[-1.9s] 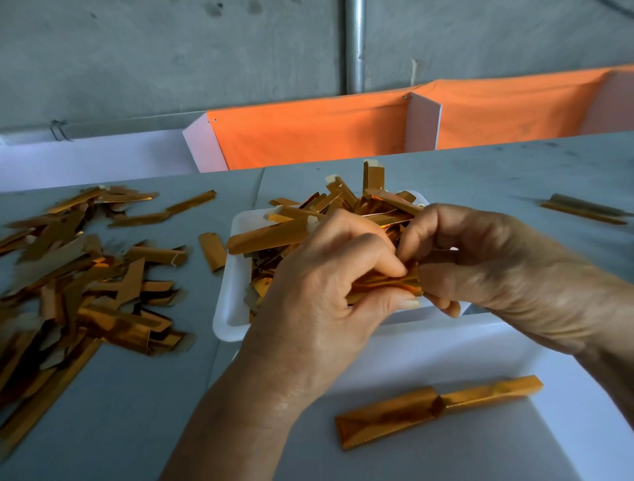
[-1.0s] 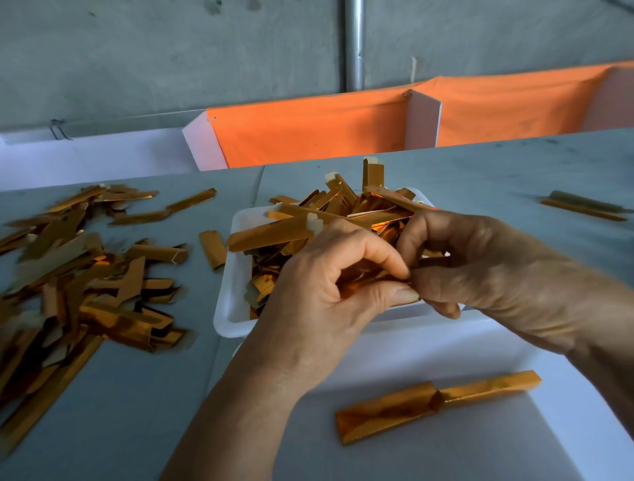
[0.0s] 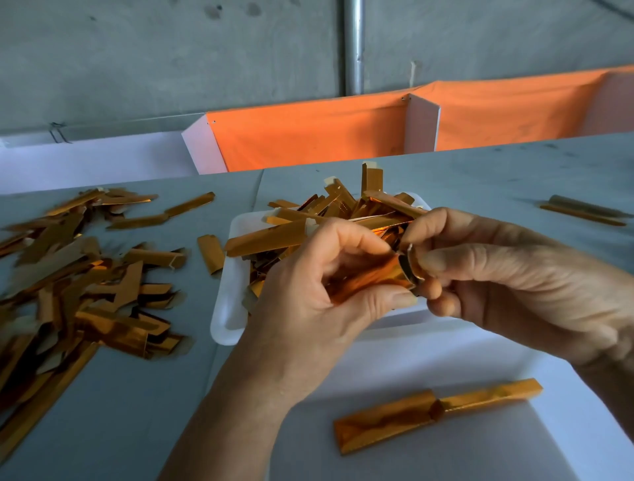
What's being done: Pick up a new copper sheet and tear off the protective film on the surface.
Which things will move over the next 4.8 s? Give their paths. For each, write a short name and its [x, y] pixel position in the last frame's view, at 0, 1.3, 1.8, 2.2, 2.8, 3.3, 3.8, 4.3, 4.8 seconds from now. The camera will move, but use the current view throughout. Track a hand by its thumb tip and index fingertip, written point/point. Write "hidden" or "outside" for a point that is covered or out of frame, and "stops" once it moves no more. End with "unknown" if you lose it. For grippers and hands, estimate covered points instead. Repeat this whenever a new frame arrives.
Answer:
copper foil sleeve: [369, 278] [373, 280] [372, 275] [373, 275] [378, 276] [370, 275] [370, 274] [377, 275] [387, 322]
left hand: [419, 294]/[397, 250] [417, 294]/[393, 259] [416, 287]/[391, 249] [422, 286]/[390, 251] [427, 287]/[399, 256] [420, 282]/[396, 251] [420, 281]/[397, 239] [440, 266]/[414, 228] [398, 257]/[401, 260]
right hand: [429, 280]/[411, 246] [429, 270]/[399, 246] [414, 274]/[414, 247] [423, 277]/[414, 252] [422, 282]/[410, 246] [448, 265]/[418, 234] [451, 247]/[420, 231] [425, 270]/[410, 260] [399, 266]/[399, 277]

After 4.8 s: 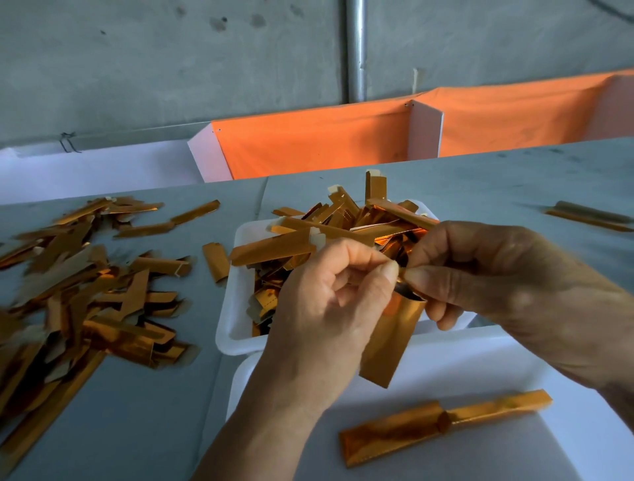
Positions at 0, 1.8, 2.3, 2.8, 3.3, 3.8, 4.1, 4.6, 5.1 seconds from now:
copper foil sleeve: [392, 335] [378, 286] [383, 286] [386, 289] [392, 293] [391, 299] [392, 300] [390, 297] [407, 288]
left hand: [403, 269]/[405, 272] [423, 297]/[403, 264] [426, 293]/[411, 264] [427, 295]/[411, 262] [423, 294]/[411, 269] [435, 306]/[431, 266] [426, 306]/[419, 266] [421, 286]/[427, 233] [436, 281]/[437, 217]
right hand: [403, 279]/[404, 289] [438, 271]/[426, 254] unknown

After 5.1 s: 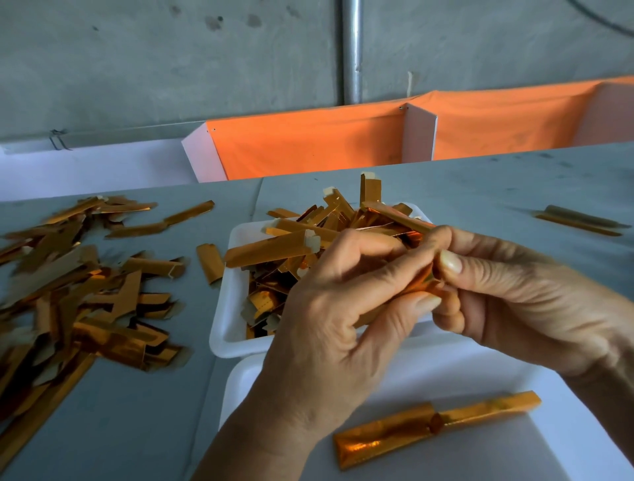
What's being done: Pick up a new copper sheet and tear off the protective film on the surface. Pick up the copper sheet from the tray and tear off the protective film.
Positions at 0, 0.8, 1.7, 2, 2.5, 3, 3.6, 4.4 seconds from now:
copper foil sleeve: [401, 292] [380, 291] [391, 419] stops
folded copper sheet with end flaps: hidden hidden hidden hidden hidden [375, 231] [349, 231] [371, 241]
left hand: [429, 285]/[431, 222] [409, 284]/[413, 248] [320, 249]/[307, 213] [307, 264]/[310, 226] [393, 302]/[403, 283] [307, 281]/[305, 225] [353, 257]/[360, 223] [397, 274]/[383, 253]
right hand: [463, 269]/[430, 264] [438, 280]/[396, 242] [407, 313]/[400, 316] [365, 259]/[368, 256] [369, 263]/[363, 250] [368, 201]/[361, 220] [365, 252]/[356, 253] [408, 237]/[402, 216]

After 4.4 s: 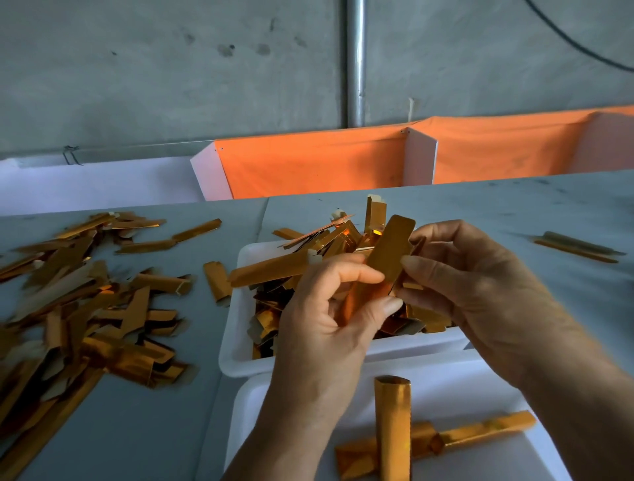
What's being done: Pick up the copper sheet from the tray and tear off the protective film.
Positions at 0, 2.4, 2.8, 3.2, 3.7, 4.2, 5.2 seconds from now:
folded copper sheet with end flaps: [376, 270] [411, 293] [397, 296] [388, 278] [389, 309] [395, 306] [383, 301]
left hand: [401, 302]/[388, 281] [418, 313]/[406, 256] [416, 321]/[395, 264] [397, 301]/[380, 266] [381, 287]/[388, 286] [391, 309]/[389, 293] [371, 292]/[393, 271]

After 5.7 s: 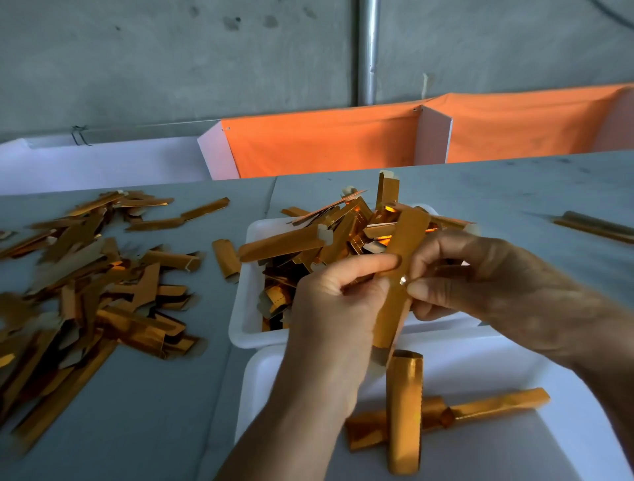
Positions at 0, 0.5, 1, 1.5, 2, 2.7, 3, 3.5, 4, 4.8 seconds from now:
folded copper sheet with end flaps: [398, 281] [397, 260] [427, 282] [431, 265] [430, 254] [425, 246] [427, 250] [419, 257] [412, 266] [418, 290]
left hand: [388, 272]/[407, 251] [396, 266]/[417, 229] [436, 311]/[432, 242] [462, 294]/[436, 222] [431, 266]/[448, 291] [422, 272]/[404, 208] [410, 274]/[405, 221] [439, 280]/[417, 217] [448, 296]/[420, 251] [442, 320]/[432, 279]
right hand: [413, 292]/[405, 285] [390, 267]/[400, 243] [423, 215]/[426, 242] [458, 210]/[451, 195] [532, 176]/[463, 206] [488, 229]/[462, 237] [469, 239]/[449, 230] [463, 243]/[447, 237] [507, 267]/[438, 250] [457, 312]/[437, 325]

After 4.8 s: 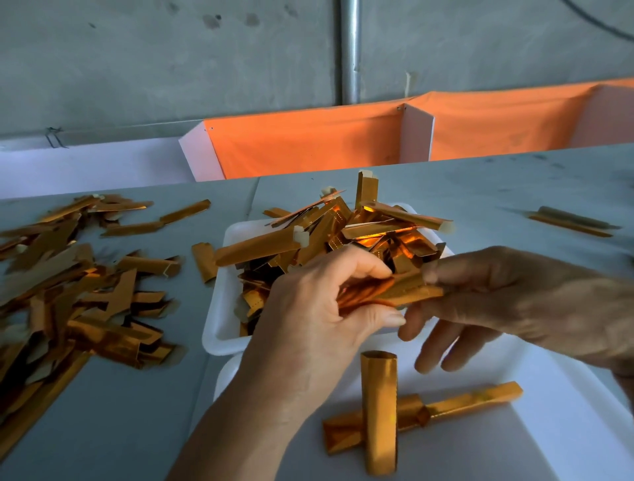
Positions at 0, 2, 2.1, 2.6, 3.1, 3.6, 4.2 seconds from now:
folded copper sheet with end flaps: [386, 292] [379, 282] [377, 281] [373, 283] [377, 286] [370, 281] [369, 281]
left hand: [410, 320]/[399, 279] [399, 302]/[392, 276] [404, 299]/[389, 278] [403, 301]/[389, 273] [399, 306]/[390, 280] [401, 298]/[388, 271] [391, 292]/[386, 269]

